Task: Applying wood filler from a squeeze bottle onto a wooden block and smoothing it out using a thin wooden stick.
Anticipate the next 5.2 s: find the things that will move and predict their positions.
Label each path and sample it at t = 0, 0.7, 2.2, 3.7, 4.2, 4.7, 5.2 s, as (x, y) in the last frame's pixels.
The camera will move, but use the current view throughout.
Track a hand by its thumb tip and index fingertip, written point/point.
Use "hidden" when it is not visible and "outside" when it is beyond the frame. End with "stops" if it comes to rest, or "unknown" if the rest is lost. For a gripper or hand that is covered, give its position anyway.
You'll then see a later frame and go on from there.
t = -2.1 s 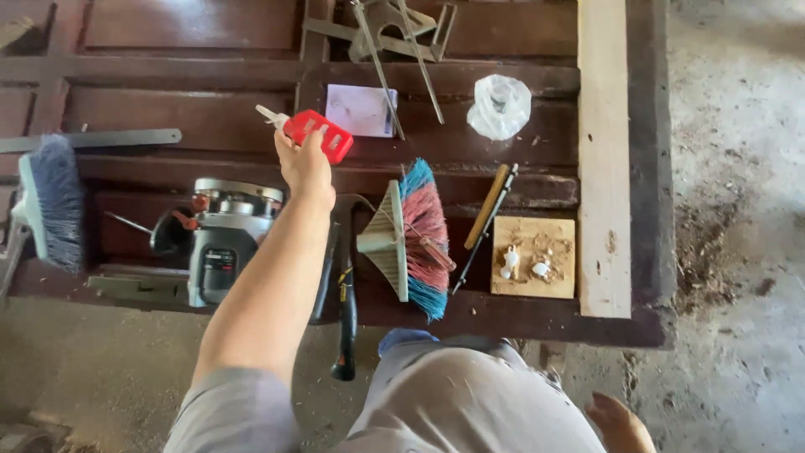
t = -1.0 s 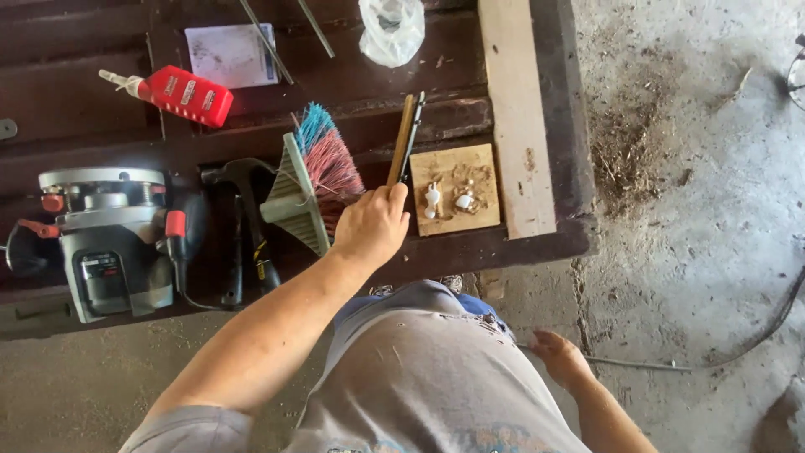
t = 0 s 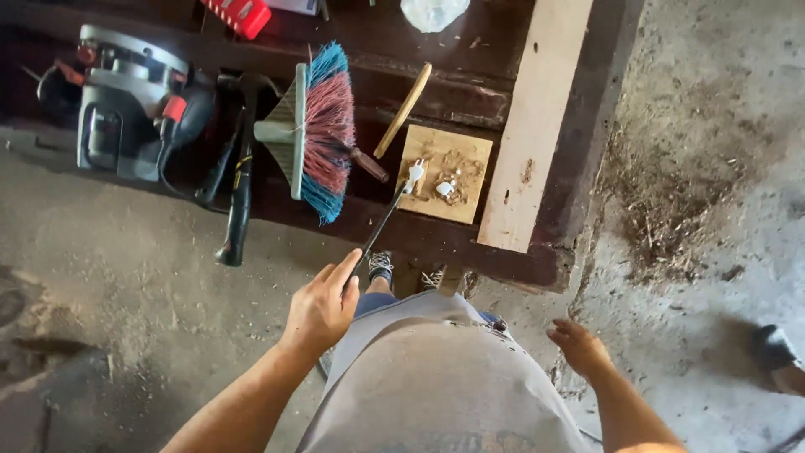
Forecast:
thin dark metal blade: (381, 228) (375, 221) (382, 225) (406, 230) (401, 227) (397, 225) (385, 211)
left hand: (354, 283)/(357, 252) (357, 275)/(357, 243) (360, 278)/(358, 250) (382, 287)/(383, 259) (376, 283)/(378, 256) (370, 275)/(374, 249) (348, 255)/(358, 234)
right hand: (551, 332)/(554, 322) (561, 329)/(560, 322) (558, 322)/(559, 315) (557, 315)/(560, 308) (557, 320)/(557, 313) (544, 327)/(547, 321) (514, 333)/(515, 334)

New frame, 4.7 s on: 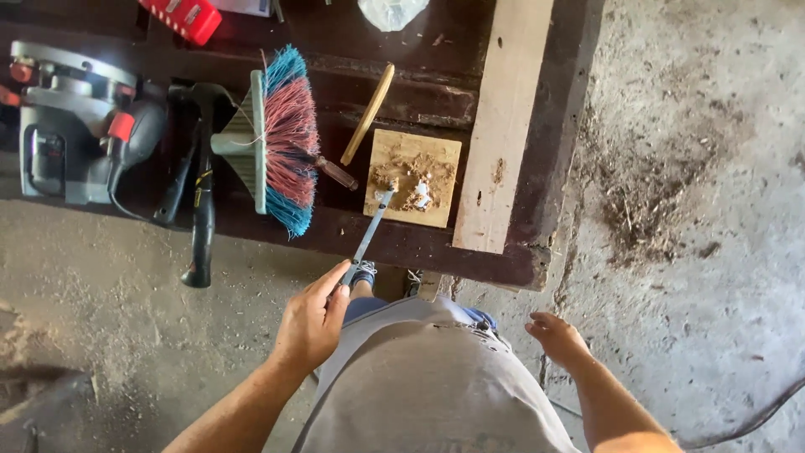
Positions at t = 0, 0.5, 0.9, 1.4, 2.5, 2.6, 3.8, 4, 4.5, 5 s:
thin dark metal blade: (367, 238) (355, 224) (336, 218) (326, 221) (340, 230) (338, 228) (344, 227) (348, 224) stops
thin wooden stick: (367, 115) (367, 115) (367, 115) (372, 122) (409, 229) (411, 228) (413, 222) (417, 222) (409, 229) (405, 226)
left hand: (343, 291)/(346, 264) (318, 273)/(328, 249) (298, 259)/(313, 237) (288, 268)/(306, 246) (286, 269)/(307, 249) (283, 267)/(306, 249) (288, 269)/(301, 247) (288, 266)/(302, 244) (292, 267)/(311, 240) (301, 266)/(316, 242)
right hand: (527, 324)/(531, 317) (498, 332)/(500, 333) (410, 253)/(408, 249) (361, 106)/(349, 100) (400, 254)/(408, 227) (401, 253)/(411, 223) (411, 243)/(408, 226) (414, 240)/(411, 225) (402, 247)/(415, 228) (395, 244)/(403, 226)

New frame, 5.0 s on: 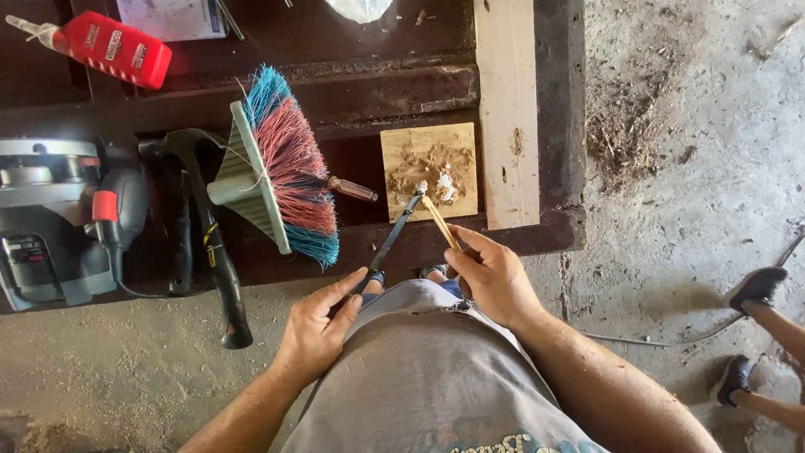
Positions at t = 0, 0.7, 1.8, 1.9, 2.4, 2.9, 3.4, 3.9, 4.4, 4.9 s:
thin dark metal blade: (391, 238) (395, 240) (400, 248) (400, 248) (396, 250) (389, 252) (386, 250) (389, 250) (390, 255) (389, 247)
thin wooden stick: (443, 226) (445, 223) (455, 234) (456, 234) (459, 232) (463, 224) (451, 228) (446, 221) (442, 215) (443, 202)
left hand: (358, 301)/(362, 271) (363, 300)/(369, 271) (360, 302)/(372, 278) (361, 304)/(371, 280) (350, 307)/(362, 285) (339, 305)/(351, 283) (342, 302)/(353, 282) (346, 301)/(357, 278) (354, 311)/(364, 281) (351, 312)/(358, 284)
right hand: (450, 252)/(444, 228) (448, 248)/(441, 231) (467, 258)/(467, 228) (469, 257)/(467, 227) (471, 251)/(468, 224) (480, 238)/(469, 217) (468, 251)/(457, 239) (463, 243)/(451, 232) (459, 244)/(457, 216) (458, 228)/(457, 201)

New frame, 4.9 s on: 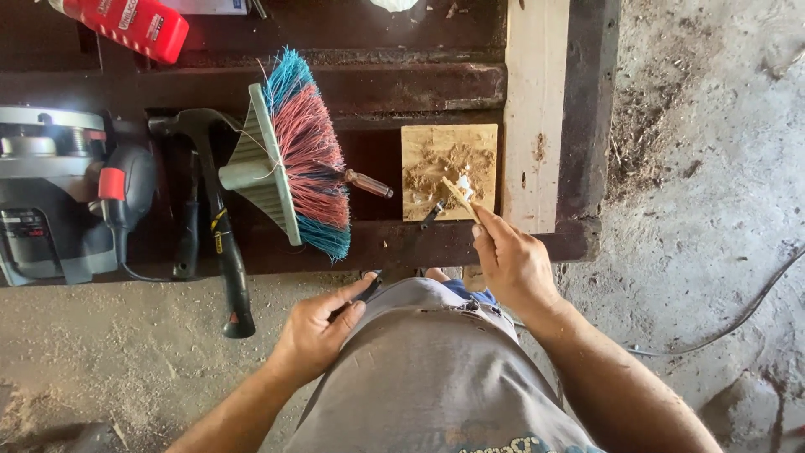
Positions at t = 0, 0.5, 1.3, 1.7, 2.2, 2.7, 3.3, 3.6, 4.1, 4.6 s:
thin dark metal blade: (404, 244) (387, 236) (387, 252) (380, 248) (374, 238) (369, 233) (386, 254) (392, 246) (402, 248) (404, 247)
thin wooden stick: (463, 203) (471, 206) (461, 222) (457, 230) (474, 215) (476, 230) (483, 243) (474, 236) (469, 235) (472, 225)
left hand: (362, 309)/(369, 280) (347, 290)/(345, 267) (345, 287)/(353, 272) (341, 290)/(347, 263) (341, 284)/(338, 257) (341, 291)/(343, 267) (348, 304)/(357, 282) (352, 307)/(361, 287) (361, 305)/(367, 282) (367, 300)/(372, 278)
right hand: (478, 231)/(476, 203) (482, 237)/(486, 209) (472, 249)/(470, 217) (473, 258)/(470, 230) (485, 243)/(486, 213) (489, 259)/(491, 242) (488, 259)/(492, 234) (481, 263)/(486, 231) (478, 263)/(481, 229) (483, 250)/(483, 221)

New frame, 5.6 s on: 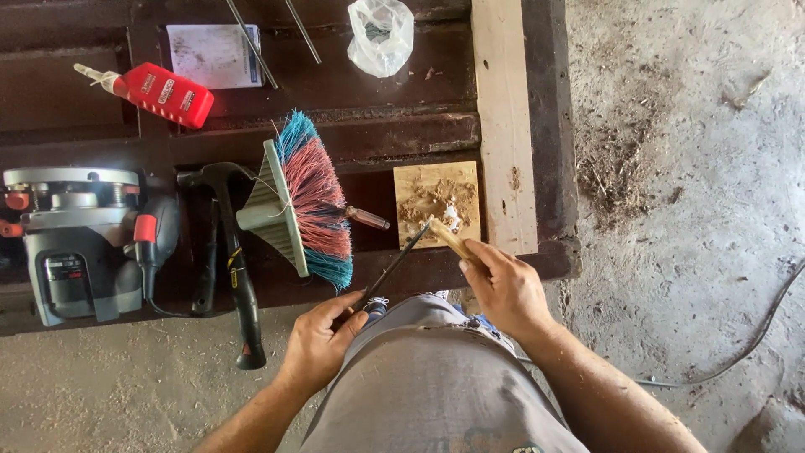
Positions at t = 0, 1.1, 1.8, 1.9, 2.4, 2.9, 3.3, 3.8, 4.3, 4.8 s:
thin dark metal blade: (391, 267) (288, 221) (278, 208) (282, 216) stops
thin wooden stick: (453, 240) (464, 240) (450, 245) (448, 250) (448, 250) (440, 255) (400, 254) (424, 271) (392, 244) (398, 260)
left hand: (363, 317)/(360, 294) (283, 277)/(274, 258) (286, 282)/(261, 248) (295, 284)/(271, 248) (428, 328)/(424, 284) (423, 296)/(429, 281) (383, 281)/(395, 240) (400, 304)/(445, 272) (401, 252)/(409, 229) (412, 268)/(419, 237)
right hand: (464, 265)/(467, 241) (470, 269)/(478, 249) (454, 269)/(452, 264) (455, 271)/(452, 254) (440, 278)/(425, 274) (437, 288)/(434, 273) (466, 300)/(459, 293) (470, 291)/(462, 283) (471, 304)/(461, 293) outside

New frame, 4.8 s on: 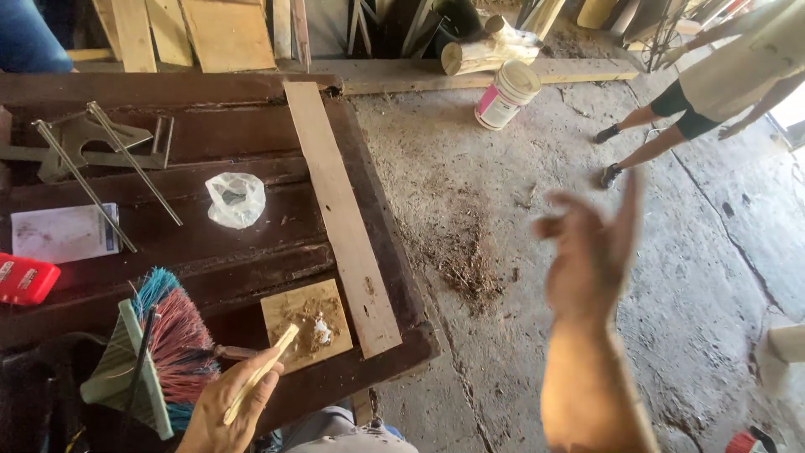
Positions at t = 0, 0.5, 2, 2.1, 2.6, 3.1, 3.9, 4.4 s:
thin wooden stick: (260, 374) (249, 393) (308, 333) (304, 337) (294, 350) (299, 347) (304, 330) (304, 358)
left hand: (272, 376)/(281, 349) (261, 396)/(271, 363) (325, 330)/(324, 326) (322, 336)/(317, 329) (309, 349)/(313, 343) (312, 340)/(315, 334) (317, 330)/(324, 324) (317, 359)/(324, 353)
right hand: (571, 202)/(636, 170) (638, 124)/(716, 96) (346, 383)/(351, 345) stops

